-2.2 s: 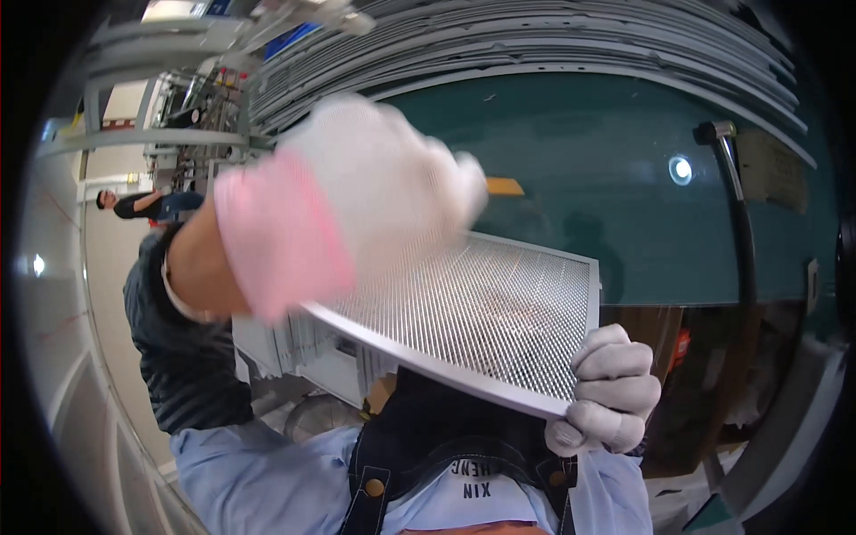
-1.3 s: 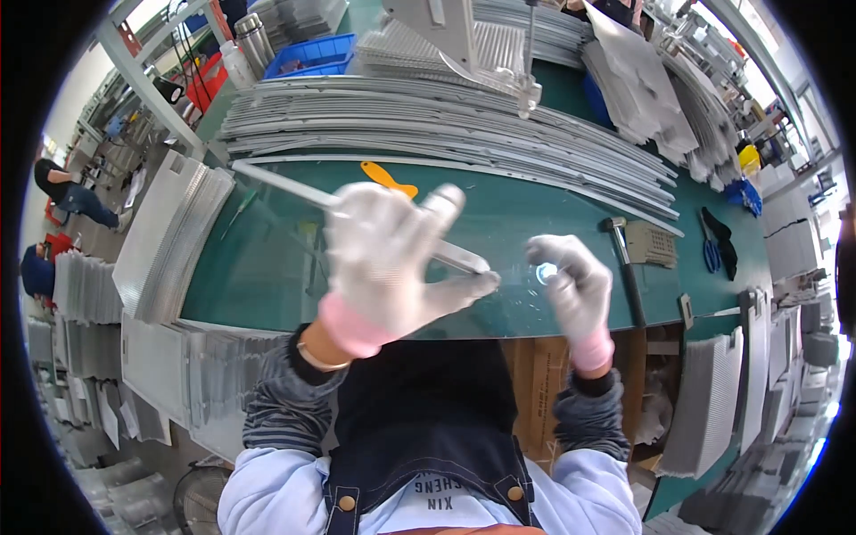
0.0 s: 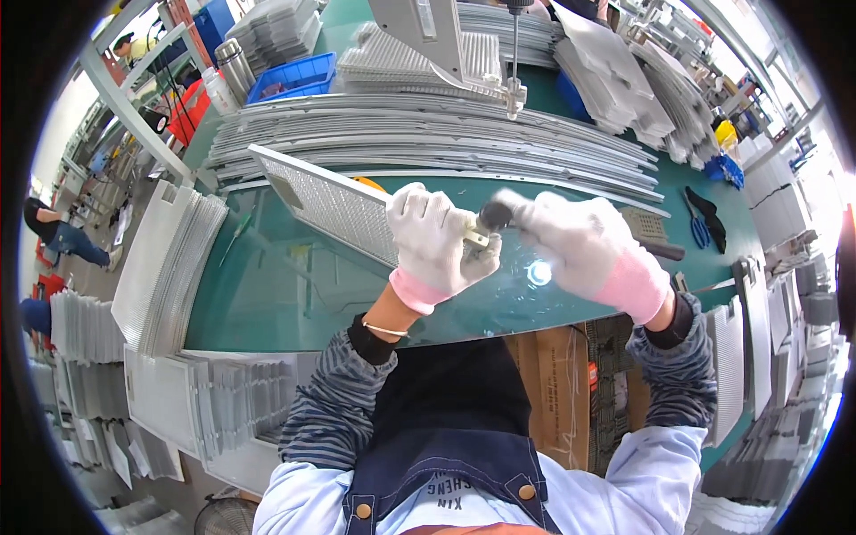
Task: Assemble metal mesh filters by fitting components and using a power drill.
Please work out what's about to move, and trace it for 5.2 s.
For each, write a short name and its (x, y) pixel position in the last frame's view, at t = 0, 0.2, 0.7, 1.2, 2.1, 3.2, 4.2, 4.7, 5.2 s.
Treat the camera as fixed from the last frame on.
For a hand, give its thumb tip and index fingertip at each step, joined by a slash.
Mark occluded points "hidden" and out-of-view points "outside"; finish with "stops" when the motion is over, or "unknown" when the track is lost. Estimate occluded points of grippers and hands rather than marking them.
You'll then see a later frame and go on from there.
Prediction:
framed metal mesh filter: (350, 214) (333, 229) (332, 245) (330, 226) (333, 212) (367, 207) (305, 255) (372, 328) (400, 305)
hammer with black grip: (568, 230) (546, 258) (590, 239) stops
orange power drill with gray screw feeder: (448, 33) (448, 33) (448, 33) (400, 47) (122, 270) (289, 180) (574, 99) hidden hidden
left hand: (487, 238)/(468, 225) (466, 268)/(448, 258) (429, 308)/(407, 291) (473, 274)/(453, 252) (485, 254)/(482, 227) (492, 270)/(469, 246) (413, 340)/(404, 339) (321, 294)/(299, 265) (376, 276)/(352, 253)
right hand: (533, 235)/(505, 203) (518, 260)/(493, 234) (517, 18)/outside unknown

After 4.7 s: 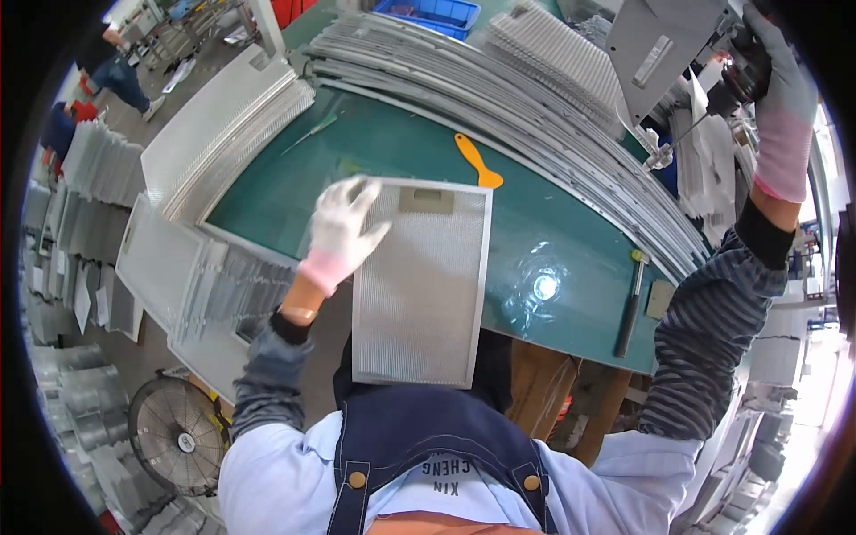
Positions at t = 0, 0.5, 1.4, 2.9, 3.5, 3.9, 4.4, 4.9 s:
framed metal mesh filter: (421, 284) (492, 289) (489, 325) (478, 263) (490, 262) (448, 277) (451, 276) (454, 285)
orange power drill with gray screw feeder: hidden hidden (594, 184) (717, 114) (704, 133) stops
orange plastic scraper: (477, 160) (477, 160) (477, 160) (477, 160) (477, 160) (477, 160) (464, 164) (517, 263)
left hand: (385, 229)/(377, 192) (478, 250)/(475, 221) (484, 303)/(499, 273) (432, 245)/(446, 220) (438, 247)/(448, 213) (435, 162)/(446, 145) (447, 177)/(440, 162) (506, 265)/(518, 255)

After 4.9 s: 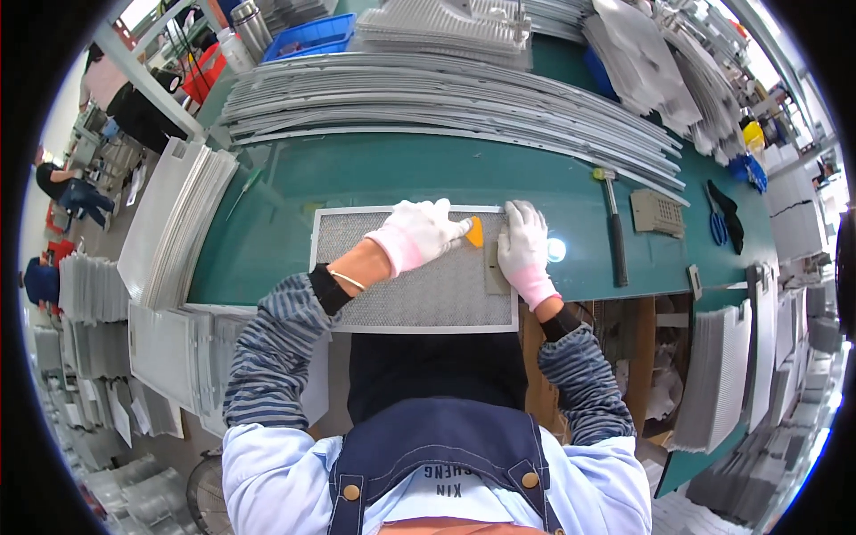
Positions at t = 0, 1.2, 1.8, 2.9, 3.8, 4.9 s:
framed metal mesh filter: (417, 278) (408, 262) (454, 206) (241, 411) (223, 428) hidden
orange plastic scraper: (468, 231) (256, 223) stops
left hand: (453, 238)/(464, 223) (357, 320)/(364, 282) (347, 211)/(344, 181) (248, 447)/(251, 450) (270, 418)/(255, 403) (199, 158)/(190, 139)
right hand: (504, 230)/(509, 204) (508, 223)/(508, 204) (545, 224)/(542, 215) (530, 220)/(526, 210) (538, 214)/(530, 210) (452, 35)/(448, 15)

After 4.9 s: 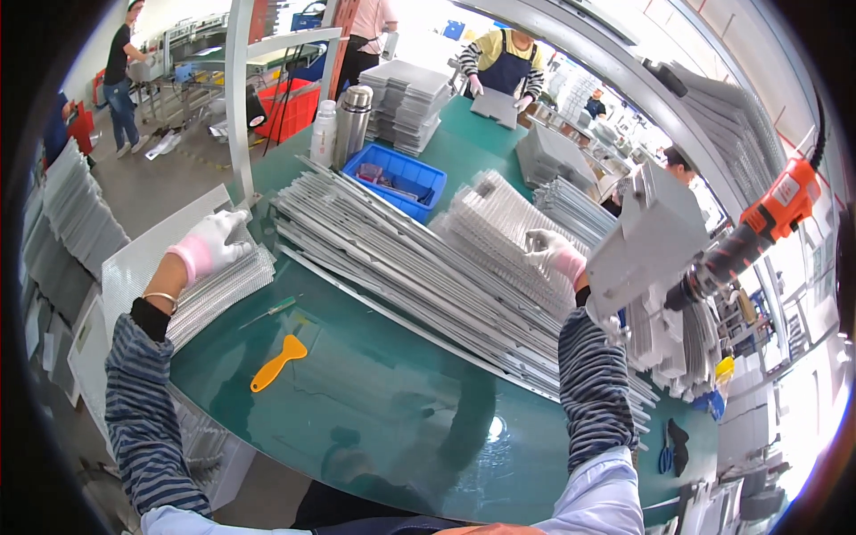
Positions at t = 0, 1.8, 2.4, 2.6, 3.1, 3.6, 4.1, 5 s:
notched metal mesh sheet: (154, 261) (172, 299) (400, 427) (402, 431) (415, 454) (435, 483) (436, 479) (408, 455)
notched metal mesh sheet: (502, 227) hidden (544, 173) (558, 177) (557, 413) (444, 484) hidden hidden
left hand: (246, 250)/(245, 215) (116, 278)/(106, 218) (370, 320)/(391, 321) (379, 325)/(397, 321) (379, 340)/(409, 347) (400, 352)/(447, 369) (406, 359)/(449, 374) (399, 360)/(417, 352)
right hand: (522, 261)/(526, 233) (522, 327)/(526, 314) (559, 210)/(560, 193) (580, 211)/(582, 194) (592, 424)/(600, 400) (478, 494)/(480, 468) (479, 487)/(481, 462) outside

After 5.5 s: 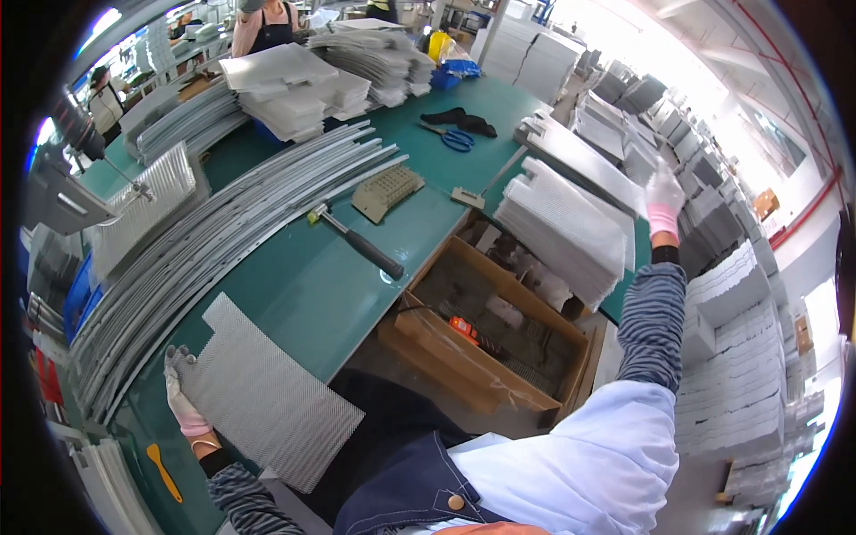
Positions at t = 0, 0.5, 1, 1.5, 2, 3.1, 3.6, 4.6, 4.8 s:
notched metal mesh sheet: (267, 396) (263, 398) (261, 412) (210, 424) (232, 404) (295, 436) (296, 446) (298, 448) (285, 455)
notched metal mesh sheet: (588, 160) (265, 388) (264, 407) hidden hidden hidden hidden hidden hidden
small gray-green handle plate: hidden hidden hidden hidden hidden (362, 201) (372, 188) (227, 382) (231, 385)
left hand: (167, 369)/(171, 351) (150, 374)/(171, 348) (160, 379)/(166, 356) (126, 428)/(120, 395) (142, 398)/(124, 376) (256, 401)/(253, 401) (258, 406)/(250, 400) (266, 409)/(255, 378) (217, 415)/(202, 398)
right hand: (645, 174)/(647, 159) (295, 337)/(283, 325) (287, 355)/(278, 347) (261, 390)/(236, 360) (314, 396)/(301, 383) (363, 214)/(367, 185) (376, 182)/(379, 170) (227, 376)/(219, 374) (235, 382)/(228, 382)

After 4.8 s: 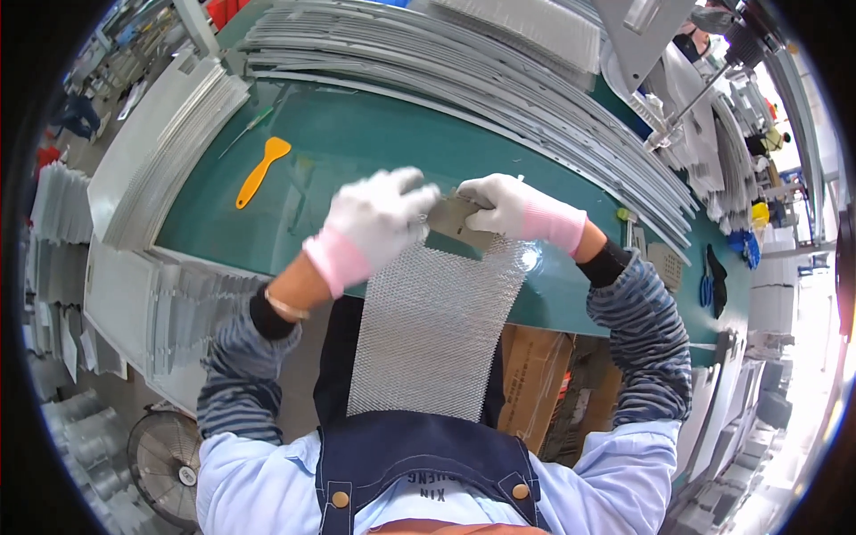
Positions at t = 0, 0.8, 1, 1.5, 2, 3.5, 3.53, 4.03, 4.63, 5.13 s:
notched metal mesh sheet: (431, 328) (424, 322) (433, 326) (434, 296) (383, 184) (394, 170) (397, 170) (401, 177) (402, 170) (402, 170)
small gray-green handle plate: (461, 221) (459, 234) (465, 237) (468, 184) (387, 97) (387, 101) (388, 102) (387, 110) (389, 79) (389, 79)
notched metal mesh sheet: hidden hidden hidden hidden hidden hidden hidden outside outside (454, 9)
left hand: (426, 223)/(439, 197) (430, 222)/(433, 214) (447, 229)/(453, 218) (448, 177)/(457, 164) (364, 75)/(358, 53) (342, 96)/(342, 88) (344, 95)/(343, 88) (349, 101)/(349, 93) outside outside/(419, 1)
right hand: (473, 227)/(460, 214) (475, 240)/(458, 223) (475, 267)/(468, 253) (478, 216)/(472, 172) outside outside outside outside outside outside

